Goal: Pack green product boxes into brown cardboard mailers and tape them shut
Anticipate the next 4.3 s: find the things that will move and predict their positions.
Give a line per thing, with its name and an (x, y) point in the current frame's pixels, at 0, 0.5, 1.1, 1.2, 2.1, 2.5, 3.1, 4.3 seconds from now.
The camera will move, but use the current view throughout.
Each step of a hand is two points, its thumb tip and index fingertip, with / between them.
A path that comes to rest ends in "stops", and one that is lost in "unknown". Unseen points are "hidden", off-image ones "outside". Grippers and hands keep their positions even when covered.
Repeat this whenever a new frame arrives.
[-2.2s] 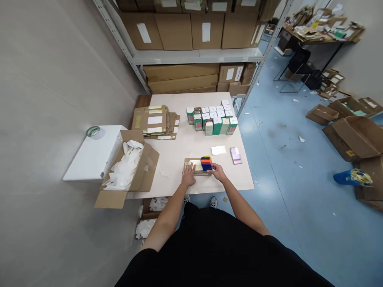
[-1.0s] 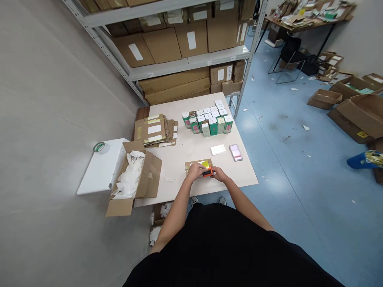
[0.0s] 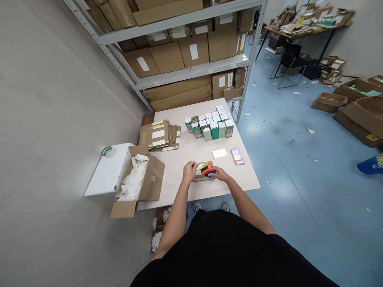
small brown cardboard mailer box: (202, 171) (202, 171) (202, 171) (202, 171) (195, 173) (194, 173) (198, 173) (201, 170)
orange and blue tape dispenser: (208, 170) (208, 169) (202, 170) (201, 170) (200, 170) (198, 171) (198, 170) (223, 167)
left hand: (197, 163)/(198, 166) (189, 163)/(189, 165) (180, 172)/(180, 175) (180, 172)/(181, 175) (191, 172)/(191, 175) (189, 176)/(187, 171) (193, 181)/(194, 165) (196, 174)/(192, 164)
right hand: (209, 175)/(208, 172) (209, 172)/(208, 168) (201, 172)/(206, 170) (200, 172)/(206, 170) (198, 171)/(204, 168) (197, 173)/(204, 170) (198, 172)/(204, 170) (223, 167)/(229, 166)

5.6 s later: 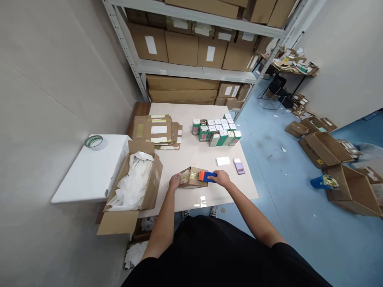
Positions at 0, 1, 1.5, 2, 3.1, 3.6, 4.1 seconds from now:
small brown cardboard mailer box: (193, 178) (211, 177) (213, 174) (206, 174) hidden (207, 175) hidden
orange and blue tape dispenser: (206, 176) (218, 173) (235, 175) (224, 175) (198, 174) (214, 172) (234, 175)
left hand: (180, 172)/(180, 172) (207, 168)/(204, 167) (208, 168)/(206, 168) (200, 167)/(199, 168) unknown
right hand: (208, 177)/(214, 178) (217, 170)/(224, 172) (235, 174)/(241, 177) (224, 172)/(229, 176) (197, 172)/(205, 171) (212, 172)/(220, 170) (234, 174)/(241, 174)

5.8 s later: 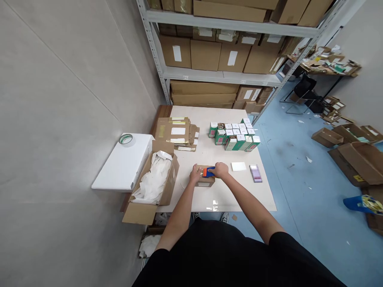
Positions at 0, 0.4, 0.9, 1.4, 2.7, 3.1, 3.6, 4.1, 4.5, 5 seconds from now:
small brown cardboard mailer box: (205, 177) (214, 177) (213, 175) (211, 176) (215, 176) (213, 168) stops
orange and blue tape dispenser: (208, 172) (223, 173) (240, 176) (230, 179) (244, 186) stops
left hand: (200, 167)/(196, 164) (212, 168)/(208, 165) (212, 168)/(208, 165) (210, 168)/(206, 165) (213, 170)/(210, 167) (206, 170)/(207, 169) (226, 164)/(227, 164) (235, 164)/(232, 164) (233, 164)/(231, 163) (237, 163)/(234, 162)
right hand: (208, 170)/(216, 168) (224, 172)/(231, 172) (242, 174)/(248, 174) (232, 178)/(235, 178) (226, 175)/(224, 174) (226, 175)/(227, 168) (240, 169)/(239, 165) (242, 175)/(239, 171) (241, 176)/(237, 172) (247, 162)/(247, 164)

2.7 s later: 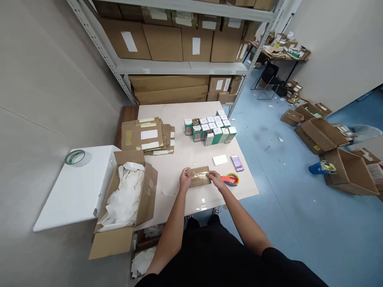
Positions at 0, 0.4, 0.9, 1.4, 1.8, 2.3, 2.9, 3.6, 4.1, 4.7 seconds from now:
small brown cardboard mailer box: (199, 176) (195, 168) stops
white shipping label: (220, 159) (220, 159) (220, 159) (219, 159) (220, 158) (222, 156) (223, 157) (217, 161) (202, 153) (218, 152)
left hand: (194, 172)/(191, 169) (187, 174)/(187, 172) (207, 163)/(207, 162) (217, 159)/(214, 160) (215, 160)/(213, 160) (218, 158)/(215, 158) (219, 156)/(220, 156) (210, 159)/(209, 159) (196, 156)/(191, 156) (223, 157)/(218, 157)
right hand: (207, 174)/(206, 173) (208, 174)/(208, 167) (221, 165)/(220, 160) (225, 169)/(221, 165) (224, 170)/(220, 167) (228, 156)/(228, 158) (228, 159)/(224, 152) (224, 158)/(224, 160) (225, 158)/(222, 152) (227, 159)/(226, 159)

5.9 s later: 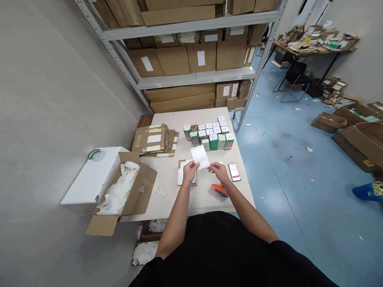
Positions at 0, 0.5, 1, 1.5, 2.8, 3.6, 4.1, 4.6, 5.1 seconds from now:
white shipping label: (200, 157) (200, 157) (201, 157) (206, 164) (172, 176) outside outside outside (128, 200)
strip of white label backing paper: hidden hidden hidden hidden hidden (97, 263) (107, 257) hidden hidden
left hand: (201, 163)/(199, 163) (201, 162)/(200, 163) (201, 163)/(197, 159) (204, 161)/(205, 162) (161, 178)/(166, 181) outside outside outside (140, 208)/(138, 205)
right hand: (210, 167)/(210, 167) (211, 166)/(210, 167) (210, 165)/(210, 167) (209, 164)/(209, 167) (182, 173)/(185, 174) (101, 263)/(104, 258) (110, 260)/(111, 257) (89, 262)/(99, 256) (130, 204)/(134, 207)

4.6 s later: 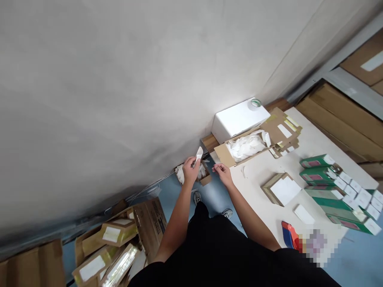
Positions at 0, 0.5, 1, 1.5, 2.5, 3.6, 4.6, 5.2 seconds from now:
small brown cardboard mailer box: (281, 190) (281, 190) (281, 190) (281, 190) (281, 190) (280, 182) (273, 172) (288, 169)
white shipping label: (199, 155) (282, 172) (316, 188) (304, 183) (282, 182) (281, 182) hidden hidden
left hand: (200, 160)/(199, 160) (279, 185)/(277, 180) (308, 192)/(296, 189) (299, 180)/(294, 179) (277, 176)/(278, 175) (277, 177)/(277, 173) (268, 170)/(266, 166) (282, 178)/(277, 161)
right hand: (215, 166)/(214, 166) (291, 181)/(279, 181) (325, 197)/(312, 194) (304, 187)/(299, 188) (282, 186)/(279, 187) (282, 186)/(285, 191) (275, 181)/(280, 179) (288, 181)/(292, 176)

